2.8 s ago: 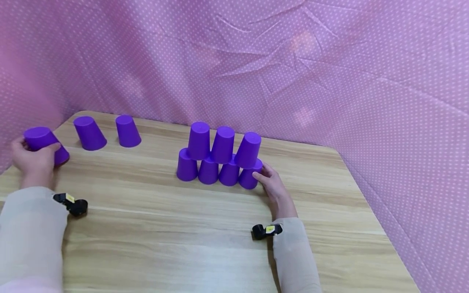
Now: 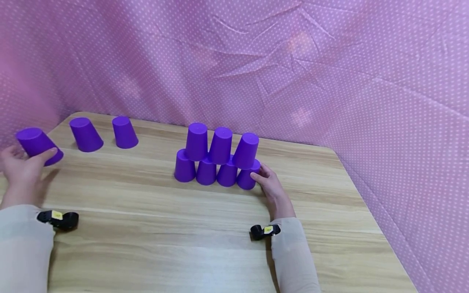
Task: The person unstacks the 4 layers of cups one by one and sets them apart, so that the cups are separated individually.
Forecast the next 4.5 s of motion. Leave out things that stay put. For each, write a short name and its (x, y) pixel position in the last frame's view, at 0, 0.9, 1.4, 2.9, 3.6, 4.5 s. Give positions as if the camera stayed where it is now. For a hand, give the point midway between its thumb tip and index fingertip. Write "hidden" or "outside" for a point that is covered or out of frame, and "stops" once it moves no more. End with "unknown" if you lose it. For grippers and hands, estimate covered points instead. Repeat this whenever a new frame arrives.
purple plastic cup: (196, 142) (196, 142) (196, 142) (197, 142) (188, 139) (142, 143)
left hand: (39, 149) (86, 141) (128, 134) (196, 137) (185, 134) (140, 138)

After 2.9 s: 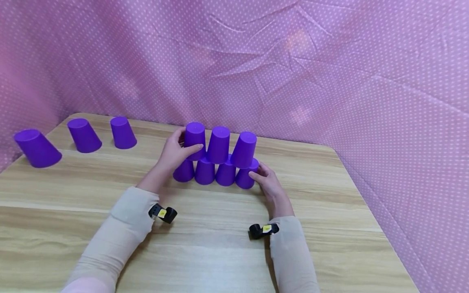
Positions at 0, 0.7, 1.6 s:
purple plastic cup: (195, 141) (186, 138) (140, 143)
left hand: (193, 136) (182, 134) (136, 138)

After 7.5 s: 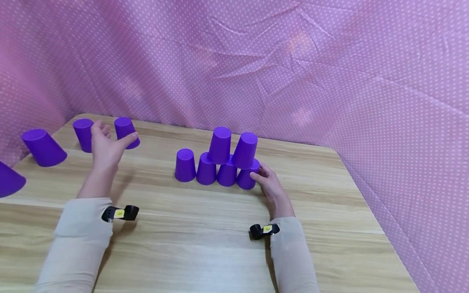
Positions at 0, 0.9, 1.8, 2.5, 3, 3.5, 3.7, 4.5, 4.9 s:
purple plastic cup: (220, 146) (220, 146) (221, 145) (216, 144) (200, 143) (175, 148) (169, 148) (153, 144) (157, 137)
left hand: (117, 126) (190, 132) (217, 139) (213, 139) (196, 139) (172, 142) (166, 143) (149, 138) (154, 132)

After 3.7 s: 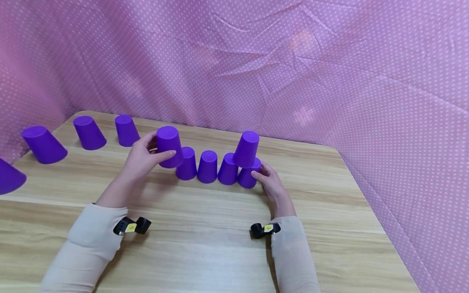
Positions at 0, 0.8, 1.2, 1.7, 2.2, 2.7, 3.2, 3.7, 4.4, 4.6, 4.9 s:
purple plastic cup: (170, 146) (154, 142) (158, 135) (160, 131) (168, 132) stops
left hand: (167, 141) (150, 136) (155, 130) (157, 127) (164, 128) (167, 129) (167, 128) (165, 128) (159, 128) (156, 127) (154, 128)

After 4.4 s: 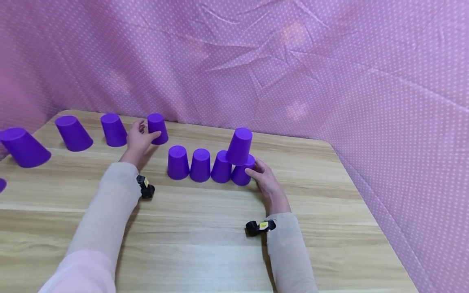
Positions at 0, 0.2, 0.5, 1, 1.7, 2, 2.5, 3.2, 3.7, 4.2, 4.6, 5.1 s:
left hand: (148, 126) (145, 125) (143, 126) (140, 126) (151, 129) (158, 128) (176, 126) (209, 134) (227, 132) (237, 136) (238, 139) (238, 140)

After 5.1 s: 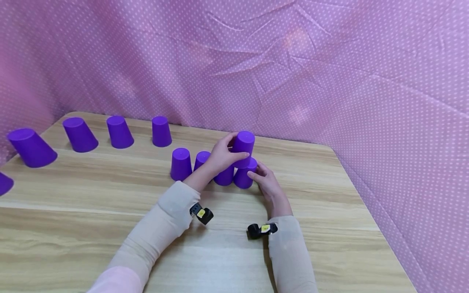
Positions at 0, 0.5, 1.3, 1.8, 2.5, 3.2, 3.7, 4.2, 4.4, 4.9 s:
purple plastic cup: (243, 149) (235, 144) (193, 134) (149, 129) (99, 139) (62, 156) (52, 165) (41, 170) stops
left hand: (241, 143) (232, 138) (189, 126) (145, 122) (94, 132) (56, 149) (44, 157) (34, 160) stops

